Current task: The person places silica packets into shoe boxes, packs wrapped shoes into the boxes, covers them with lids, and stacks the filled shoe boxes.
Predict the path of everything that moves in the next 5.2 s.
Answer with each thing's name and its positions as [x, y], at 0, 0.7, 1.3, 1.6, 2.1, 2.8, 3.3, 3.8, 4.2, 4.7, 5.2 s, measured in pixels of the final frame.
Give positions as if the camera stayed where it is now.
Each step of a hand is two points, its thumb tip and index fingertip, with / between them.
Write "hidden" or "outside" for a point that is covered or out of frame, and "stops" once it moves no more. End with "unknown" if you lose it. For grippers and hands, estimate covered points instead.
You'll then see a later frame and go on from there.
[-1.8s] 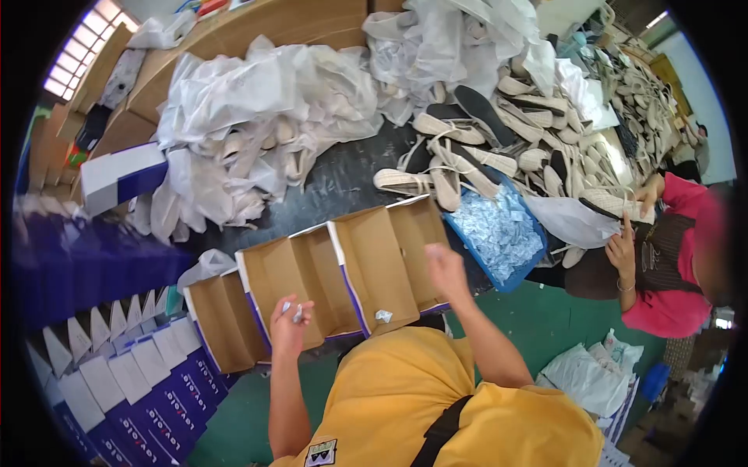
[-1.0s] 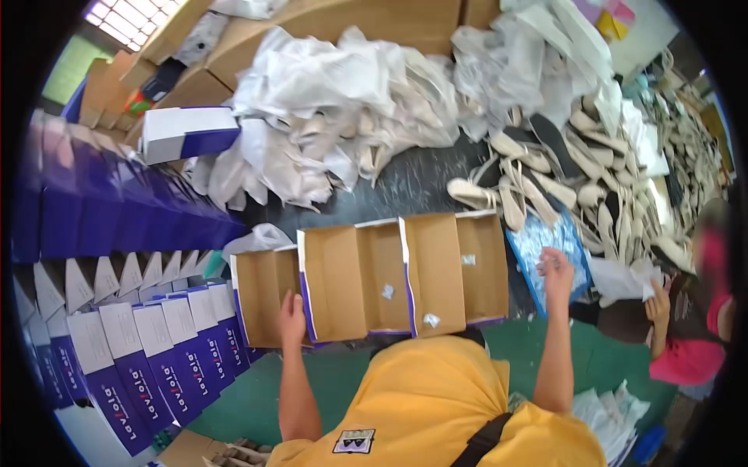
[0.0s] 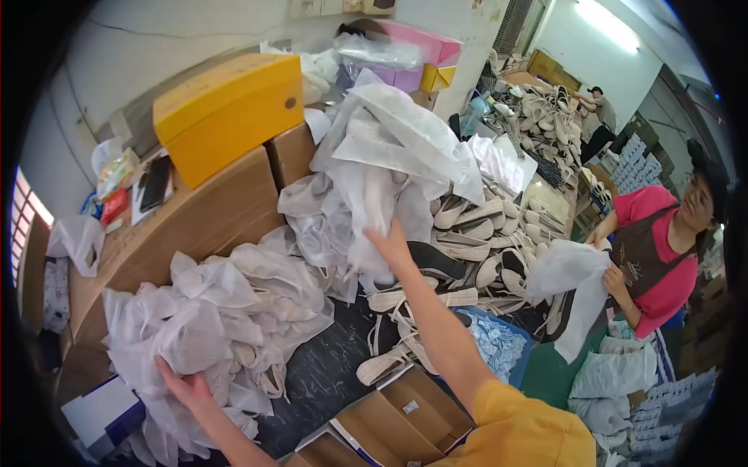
shoe in white wrapper: [193, 339] outside outside stops
shoe in white wrapper: [374, 222] outside [359, 461] stops
shoe in white wrapper: hidden hidden [123, 342] [136, 323] [382, 428] [433, 414] stops
shoe in white wrapper: hidden hidden [374, 151] [368, 168] [459, 371] [442, 409] stops
shoe in white wrapper: hidden hidden hidden hidden [220, 300] [220, 300] [227, 321] outside outside outside outside
shoe in white wrapper: hidden hidden hidden hidden [375, 281] [375, 281] [440, 343] [409, 375] outside outside outside
left hand: [159, 355]/[171, 340] outside [184, 410]/[179, 409] [154, 322]/[153, 303] [376, 453]/[379, 442] [267, 357]/[268, 360] [224, 334]/[200, 328] outside outside outside outside
right hand: [366, 229]/[388, 217] outside [409, 148]/[418, 129] [395, 200]/[398, 172] [475, 405]/[464, 383] [382, 294]/[373, 263] [467, 355]/[456, 336] [448, 395]/[434, 382] outside outside outside

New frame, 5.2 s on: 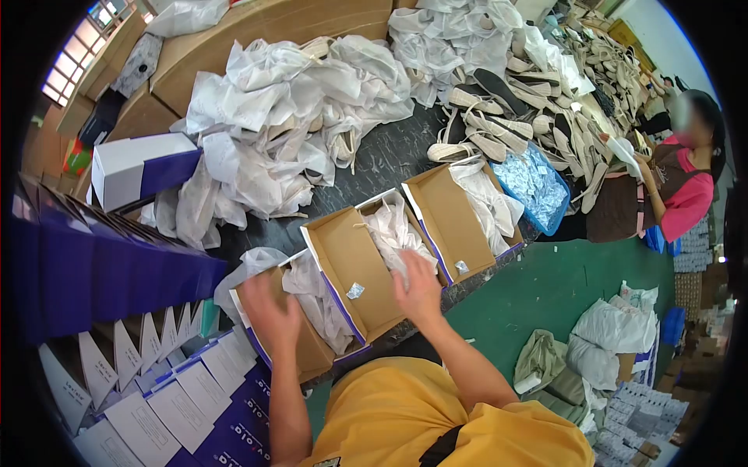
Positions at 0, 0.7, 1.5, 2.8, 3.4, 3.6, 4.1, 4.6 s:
purple and white shoe box: [298, 318] [316, 302] [350, 308] hidden hidden hidden hidden hidden
purple and white shoe box: [372, 266] [399, 249] [398, 272] hidden hidden hidden hidden hidden
purple and white shoe box: [463, 219] [463, 219] [427, 247] [84, 426] [119, 435] [119, 435] [119, 435] hidden
purple and white shoe box: hidden hidden hidden hidden hidden hidden [115, 389] [301, 363]
left hand: [273, 318]/[244, 305] [335, 300]/[303, 289] [361, 309]/[339, 310] unknown
right hand: [366, 285]/[373, 258] [408, 254]/[411, 228] [457, 234]/[455, 227] unknown

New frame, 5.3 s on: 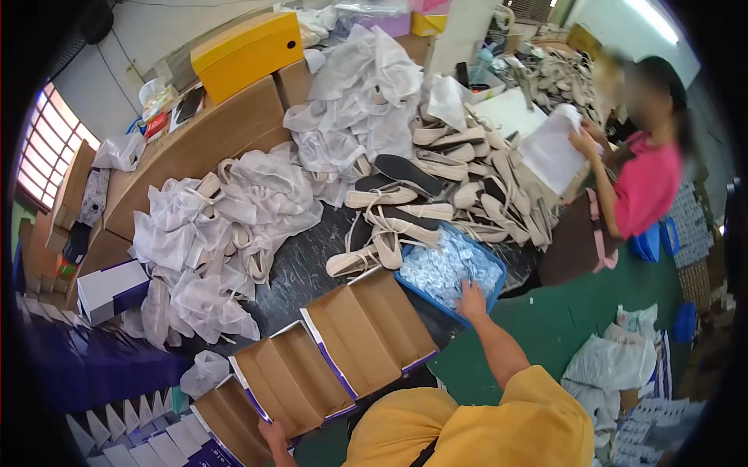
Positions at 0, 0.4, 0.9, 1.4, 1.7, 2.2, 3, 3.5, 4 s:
shoe in white wrapper: [213, 313] [213, 313] [213, 313] [213, 313] [213, 313] [211, 303] [232, 331] [306, 389] [304, 361]
shoe in white wrapper: hidden hidden hidden hidden hidden hidden [350, 210] [303, 353] [310, 351]
shoe in white wrapper: hidden hidden hidden hidden hidden hidden hidden [187, 309] [192, 287]
shoe in white wrapper: hidden hidden hidden hidden hidden hidden hidden [367, 83] [373, 63]
bunch of silica packets: hidden [473, 271] [339, 369] [288, 384] [242, 417] hidden hidden hidden hidden
small silica packet: hidden hidden hidden hidden [349, 335] [288, 338] [288, 338] hidden hidden
left hand: [276, 418]/[261, 409] [276, 386]/[251, 379] [336, 357]/[338, 341] [280, 375]/[283, 368] [243, 413]/[234, 405] [222, 308]/[208, 316] [206, 319]/[217, 305] [288, 383]/[287, 377] [206, 304]/[182, 292]
right hand: [458, 295]/[463, 282] [469, 274]/[472, 268] [343, 364]/[335, 347] [388, 311]/[396, 315] [331, 345]/[335, 349] [378, 188]/[381, 175] [356, 203]/[350, 203] [322, 368]/[322, 341] [383, 94]/[406, 83]

